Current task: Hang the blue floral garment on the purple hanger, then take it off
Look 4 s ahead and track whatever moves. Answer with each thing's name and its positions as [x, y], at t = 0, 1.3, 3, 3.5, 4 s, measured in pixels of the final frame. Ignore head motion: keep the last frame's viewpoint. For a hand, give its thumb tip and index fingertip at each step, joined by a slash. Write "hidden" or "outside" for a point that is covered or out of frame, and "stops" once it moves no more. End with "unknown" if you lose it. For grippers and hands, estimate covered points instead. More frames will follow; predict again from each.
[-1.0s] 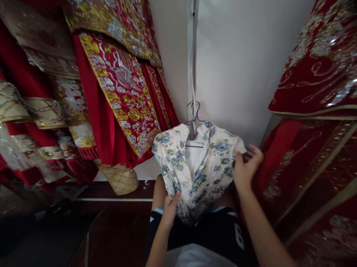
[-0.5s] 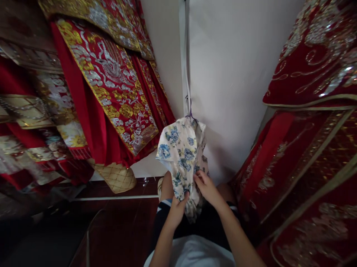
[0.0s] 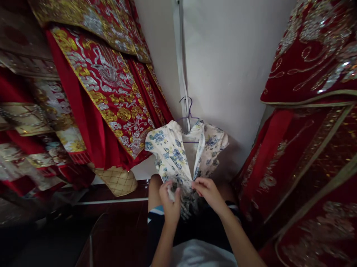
blue floral garment: [185, 159] [193, 161] [207, 154] [201, 186] [190, 200]
left hand: [176, 189]/[170, 183] [187, 132]/[191, 129] [186, 167]/[186, 165] [188, 163]/[190, 166] [197, 168]/[195, 170]
right hand: [192, 182]/[195, 191] [190, 132]/[191, 137] [210, 167]/[210, 171] [218, 167]/[214, 173] [188, 192]/[187, 188]

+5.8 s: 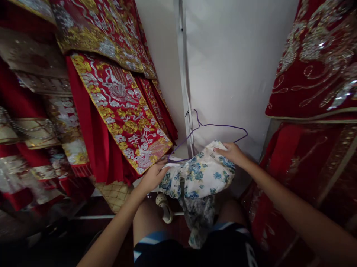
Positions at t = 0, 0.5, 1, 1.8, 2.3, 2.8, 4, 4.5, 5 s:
blue floral garment: [198, 182] [202, 182] [197, 180] [199, 174] [205, 175] [200, 171] hidden hidden [189, 184]
purple wire hanger: [202, 137] [204, 135] [200, 137] [194, 133] [193, 133] [194, 132] hidden hidden [190, 133]
left hand: [170, 167]/[172, 168] [178, 147]/[174, 155] [176, 137]/[175, 140] [173, 138]/[170, 140] [171, 143]/[174, 143] [164, 152]/[163, 153] unknown
right hand: [214, 149]/[222, 154] [216, 153]/[220, 156] [211, 156]/[213, 159] [225, 141]/[229, 147] [222, 144]/[220, 143] [246, 142]/[225, 144] unknown

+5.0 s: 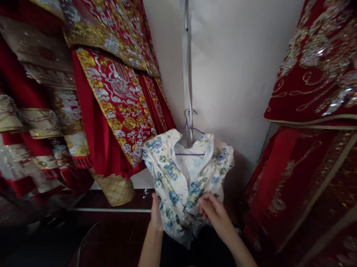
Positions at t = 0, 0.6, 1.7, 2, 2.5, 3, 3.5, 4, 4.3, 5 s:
blue floral garment: [185, 182] [179, 175] [188, 174] [189, 179] [190, 172] [195, 179] [193, 200] [205, 229] [209, 217] [186, 184]
left hand: [168, 192]/[178, 189] [170, 195]/[164, 191] [190, 205]/[190, 206] [183, 157]/[183, 145] [170, 136]/[171, 139] [165, 177]/[165, 182] [202, 191]/[205, 191] [197, 206]/[200, 215] [181, 224]/[172, 222] [152, 171]/[152, 172]
right hand: [199, 200]/[200, 207] [199, 193]/[202, 205] [188, 136]/[188, 143] [192, 139]/[191, 145] [193, 157]/[194, 163] [206, 181]/[210, 190] [202, 182]/[191, 190] [211, 225]/[203, 211] [225, 207]/[233, 204] [206, 155]/[203, 153]

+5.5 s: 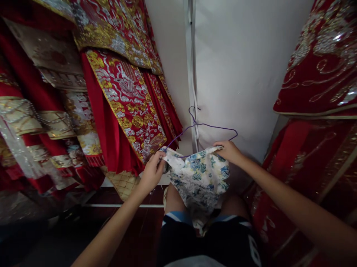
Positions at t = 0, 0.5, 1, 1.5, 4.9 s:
left hand: [164, 160]/[166, 157] [179, 134]/[182, 132] [181, 148]/[182, 134] [173, 137]/[177, 131] unknown
right hand: [214, 151]/[212, 150] [209, 155]/[207, 156] [208, 156]/[206, 156] [207, 155]/[207, 156] [197, 239]/[186, 231]

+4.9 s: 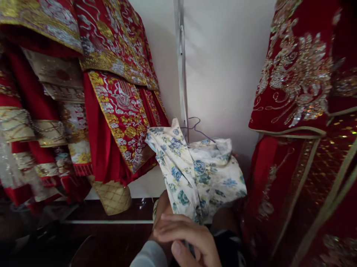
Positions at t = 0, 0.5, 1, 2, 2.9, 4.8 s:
blue floral garment: hidden hidden [177, 185] [187, 176] [191, 177] [197, 196]
right hand: [173, 247]/[162, 238] [196, 202]/[186, 203] [191, 191]/[194, 201] [194, 140]/[192, 144] [194, 161]/[196, 163] [214, 194]/[217, 198]

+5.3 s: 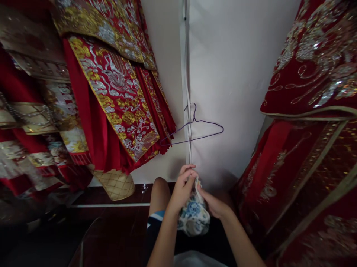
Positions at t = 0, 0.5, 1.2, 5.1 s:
blue floral garment: [194, 211] [196, 184] [191, 181] [188, 179]
purple wire hanger: [192, 131] [192, 131] [201, 134] [189, 139]
left hand: [195, 173]/[199, 181] [177, 191]/[169, 195] [165, 159]/[160, 167] unknown
right hand: [196, 185]/[186, 188] [202, 154]/[206, 153] [209, 148]/[212, 152] [200, 182]/[201, 181]

